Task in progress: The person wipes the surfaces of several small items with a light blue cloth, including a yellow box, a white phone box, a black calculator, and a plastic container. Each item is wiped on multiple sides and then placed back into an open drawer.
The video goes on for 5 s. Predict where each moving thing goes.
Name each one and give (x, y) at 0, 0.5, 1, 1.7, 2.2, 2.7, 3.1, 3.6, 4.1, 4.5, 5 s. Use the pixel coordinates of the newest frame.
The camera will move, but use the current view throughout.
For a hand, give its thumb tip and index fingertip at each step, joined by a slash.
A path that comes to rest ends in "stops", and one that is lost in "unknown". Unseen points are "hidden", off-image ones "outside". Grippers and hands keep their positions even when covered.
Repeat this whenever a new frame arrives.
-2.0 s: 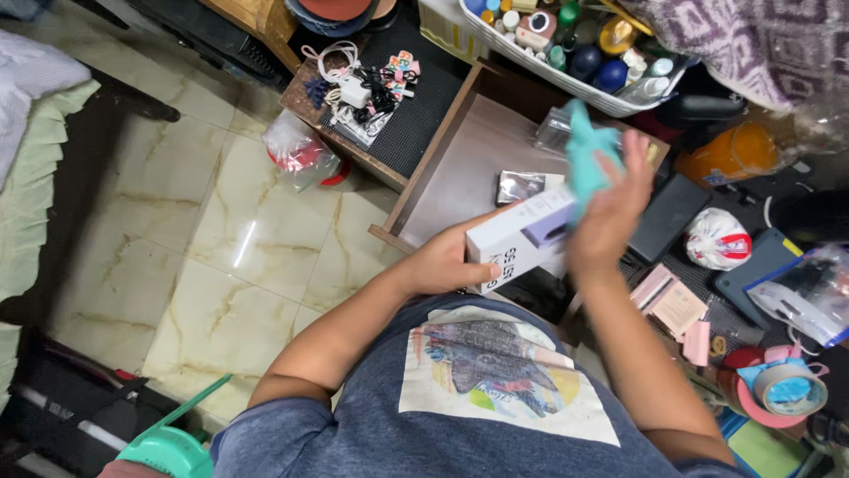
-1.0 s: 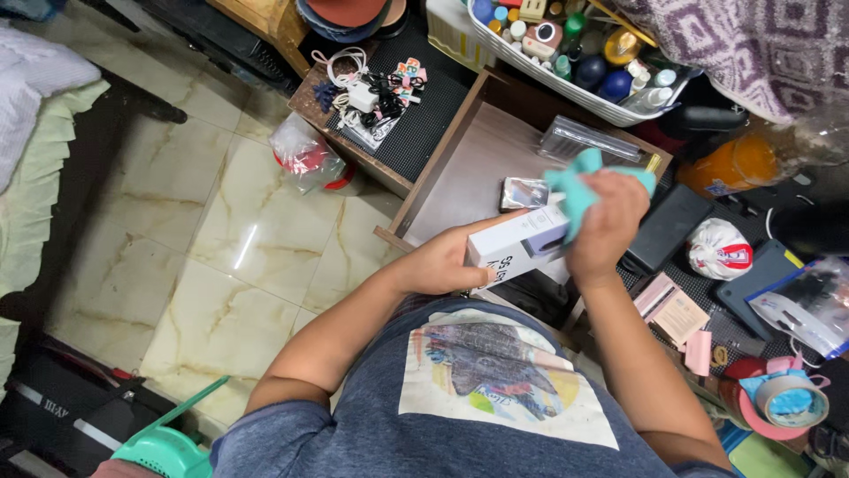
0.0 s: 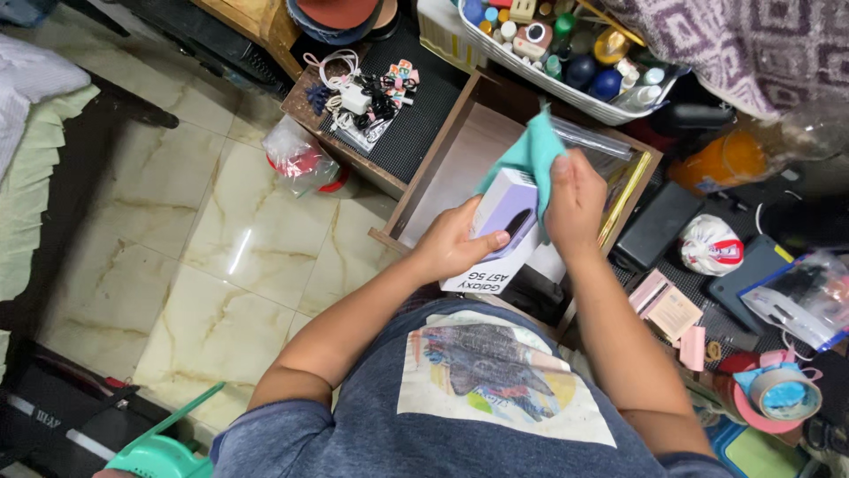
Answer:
light blue cloth: (533, 157) (525, 196) (520, 215) (515, 205) (504, 200) (495, 138) (522, 156) (629, 168) (694, 312) (680, 309) (670, 267)
white and purple phone box: (496, 232) (493, 189) (494, 189) (471, 170) (494, 193) (492, 230) (526, 232) (601, 241) (665, 212) (660, 222) (730, 204)
bunch of clear flat plastic packs: (590, 142) (590, 142) (590, 142) (590, 142) (590, 142) (590, 142) (590, 142) (590, 142) (590, 142) (590, 142) (808, 146)
left hand: (503, 236)/(497, 209) (483, 187)/(478, 166) (484, 184)/(479, 170) (455, 166)/(440, 146) (455, 170)/(513, 179) (461, 177)/(511, 175) (505, 175)/(544, 176) (568, 205)/(595, 215) (647, 197)/(610, 191) (645, 205)/(610, 202) (613, 178)/(628, 149)
right hand: (558, 152)/(548, 169) (527, 207)/(531, 175) (522, 223)/(535, 185) (520, 220)/(536, 186) (501, 217)/(493, 202) (505, 175)/(521, 123) (530, 189)/(559, 145) (626, 208)/(652, 178) (748, 313)/(721, 303) (713, 304)/(706, 292) (611, 276)/(615, 247)

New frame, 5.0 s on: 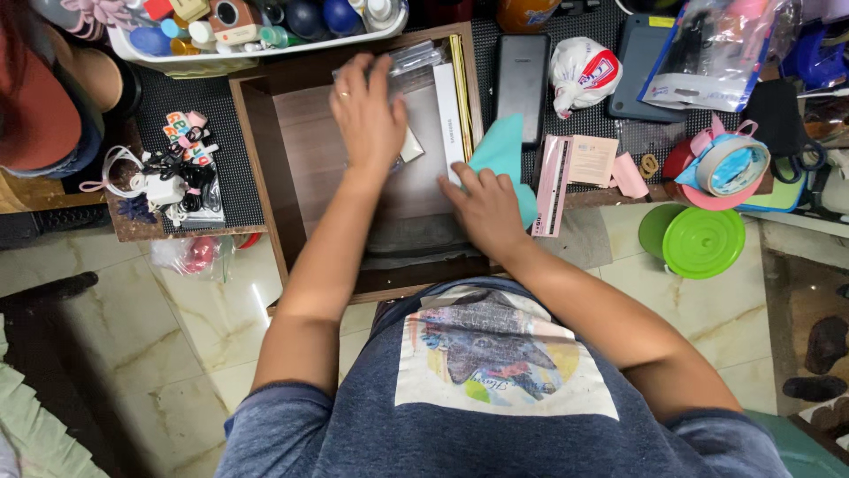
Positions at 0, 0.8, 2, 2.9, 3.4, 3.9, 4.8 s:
light blue cloth: (504, 159) (487, 146) (523, 205) (529, 204) (470, 243) (399, 258) (208, 160)
white and purple phone box: (448, 122) (427, 108) stops
bunch of clear flat plastic packs: (405, 69) (399, 95) (417, 100) (415, 103) (384, 119) (353, 136) (353, 136)
black power bank: (521, 88) (521, 88) (521, 88) (525, 116) (443, 145) (338, 154) (304, 260)
black calculator: hidden hidden hidden hidden hidden (352, 170) (287, 272)
left hand: (400, 106)/(385, 69) (410, 120)/(379, 112) (431, 146)/(403, 111) (439, 155)/(394, 107) (380, 161)/(347, 131) (323, 146)/(371, 145) (221, 230)/(274, 201)
right hand: (461, 208)/(442, 181) (443, 167)/(433, 150) (511, 151)/(529, 144) (544, 145)/(548, 141) (472, 183)/(474, 169) (367, 246)/(363, 204) (240, 254)/(206, 209)

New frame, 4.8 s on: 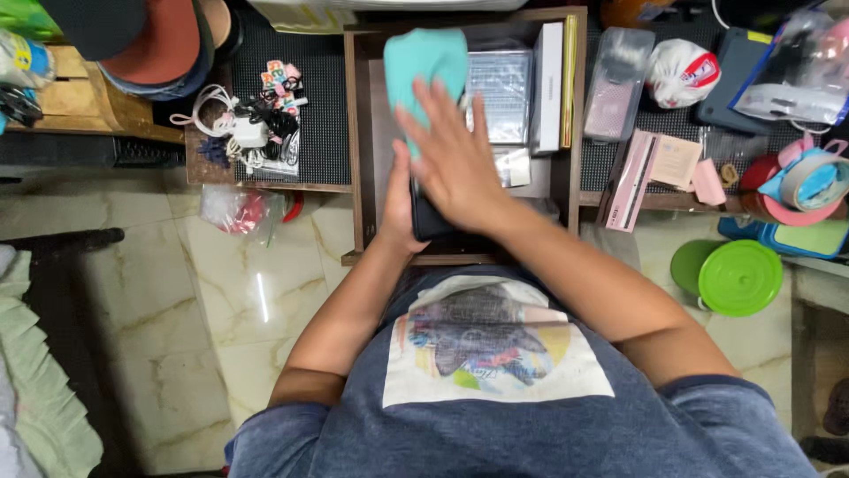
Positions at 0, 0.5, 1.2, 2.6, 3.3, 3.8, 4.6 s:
light blue cloth: (424, 73) (418, 199) (529, 134) (699, 162) (550, 101) (529, 125) (495, 134)
black power bank: (422, 212) hidden hidden (525, 209) (480, 121) (464, 116) (429, 86)
black calculator: (435, 206) (402, 161) (547, 311) (757, 169) hidden hidden hidden
left hand: (391, 151)/(439, 137) (383, 151)/(443, 144) (472, 215)/(535, 210) (538, 188)/(568, 205) (489, 138)/(527, 123) (478, 144)/(521, 122) (447, 142)/(482, 112)
right hand: (415, 173)/(403, 120) (440, 249)/(413, 246) (572, 120)/(566, 99) (746, 141)/(770, 125) (522, 190)/(534, 121) (507, 202)/(512, 136) (486, 219)/(485, 152)

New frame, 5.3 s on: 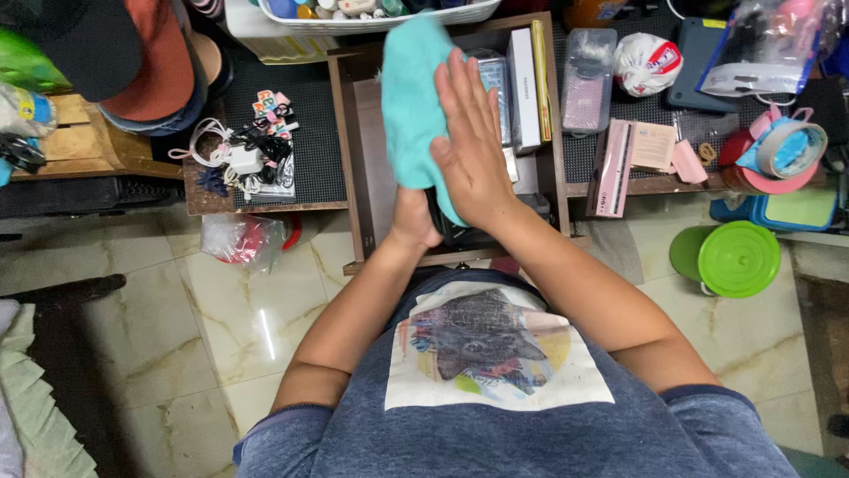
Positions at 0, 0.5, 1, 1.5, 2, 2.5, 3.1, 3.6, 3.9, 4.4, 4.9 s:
light blue cloth: (417, 106) (478, 204) (523, 173) (509, 159) (467, 165) (450, 126) (422, 166) (443, 117) (450, 142) (444, 153) (517, 232)
black power bank: (384, 113) (397, 129) (413, 160) (432, 163) (437, 114) (429, 112) (395, 116) (417, 134) (394, 127) (401, 123) (435, 135)
black calculator: (451, 219) (437, 127) (481, 155) (497, 140) stops
left hand: (420, 154)/(443, 120) (409, 131)/(450, 109) (379, 131)/(431, 139) (398, 138)/(450, 143) (410, 117)/(476, 124) (412, 148)/(460, 125) (359, 127)/(425, 111) (393, 141)/(453, 131) (373, 133)/(419, 115) (380, 137)/(425, 125) (401, 104)/(449, 113)
right hand: (436, 146)/(444, 79) (505, 180)/(497, 159) (536, 152)/(538, 149) (535, 185)/(521, 152) (450, 212)/(452, 157) (443, 195)/(445, 125) (417, 257)/(424, 204) (434, 212)/(442, 140) (416, 241)/(416, 150) (407, 215)/(426, 143) (522, 249)/(511, 214)

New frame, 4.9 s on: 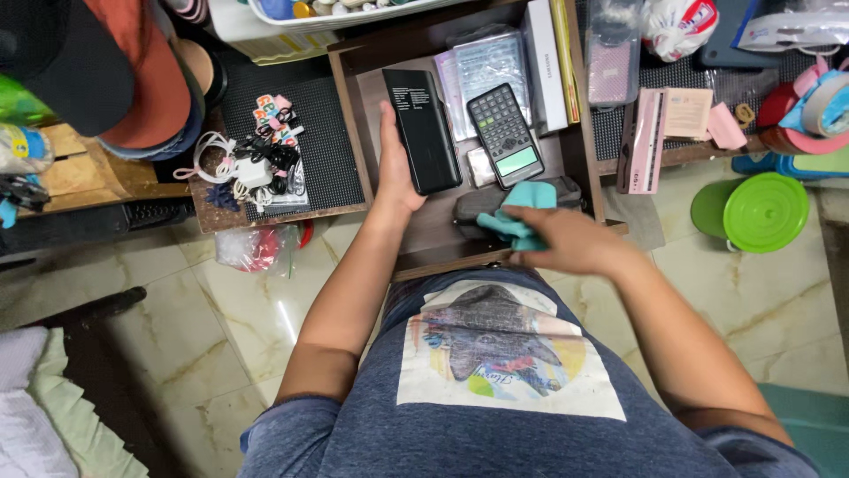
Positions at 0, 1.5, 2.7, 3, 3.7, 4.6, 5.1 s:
light blue cloth: (520, 215) (452, 218) stops
bunch of clear flat plastic packs: (487, 66) (487, 66) (477, 67) (482, 50) (527, 53) (530, 44) (512, 24)
black power bank: (422, 131) (418, 241) (402, 133) (421, 116) (495, 78) stops
black calculator: (504, 135) (490, 220) (408, 124) (429, 108) (506, 70) (507, 67) (500, 66)
clear plastic container with pink contents: (613, 50) (613, 50) (613, 50) (613, 50) (625, 18) (614, 19) (476, 72)
left hand: (381, 102)/(435, 106) (446, 186)/(483, 222) (387, 110)/(406, 106) (413, 92)/(429, 90) (497, 67)/(484, 47) (496, 82)/(491, 62) (444, 84)/(476, 81)
right hand: (524, 246)/(510, 208) (554, 203)/(558, 202) (450, 128)/(436, 81) (457, 112)/(447, 86) (585, 76)/(602, 49) (600, 60)/(645, 27) (477, 132)/(517, 71)

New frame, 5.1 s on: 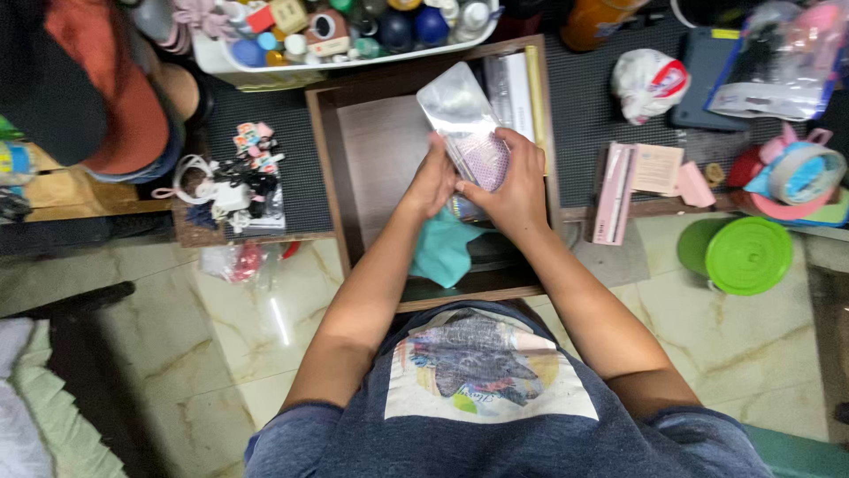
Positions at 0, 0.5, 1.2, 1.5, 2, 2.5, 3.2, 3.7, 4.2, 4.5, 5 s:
light blue cloth: (444, 250) (444, 250) (444, 250) (444, 250) (444, 250) (412, 225) (323, 206) (279, 154) (280, 130) (341, 173) (384, 187)
bunch of clear flat plastic packs: (499, 88) (493, 87) (470, 94) (462, 105) (446, 120) stops
black power bank: (484, 117) (477, 118) (461, 119) (449, 127) (429, 132) stops
black calculator: (489, 115) (482, 117) (464, 118) (454, 126) (433, 131) stops
clear plastic container with pink contents: (464, 127) (440, 129) (425, 146) (416, 153) (396, 149) (344, 178) (326, 188) (355, 243) (357, 237) (323, 221) (355, 223)
left hand: (434, 133)/(467, 125) (413, 119)/(464, 123) (396, 139)/(433, 142) (388, 144)/(427, 143) (370, 146)/(403, 147) (291, 186)/(335, 168) (265, 243)/(316, 207) (285, 276)/(310, 226) (298, 283)/(317, 231) (261, 288)/(295, 229) (281, 278)/(332, 229)
right hand: (463, 185)/(503, 131) (485, 177)/(488, 129) (454, 167)/(467, 125) (448, 184)/(457, 140) (455, 193)/(449, 168) (405, 219)/(411, 201) (323, 316)/(281, 272) (306, 311)/(251, 274) (300, 275)/(254, 228) (339, 328)/(303, 282) (365, 290)/(348, 233)

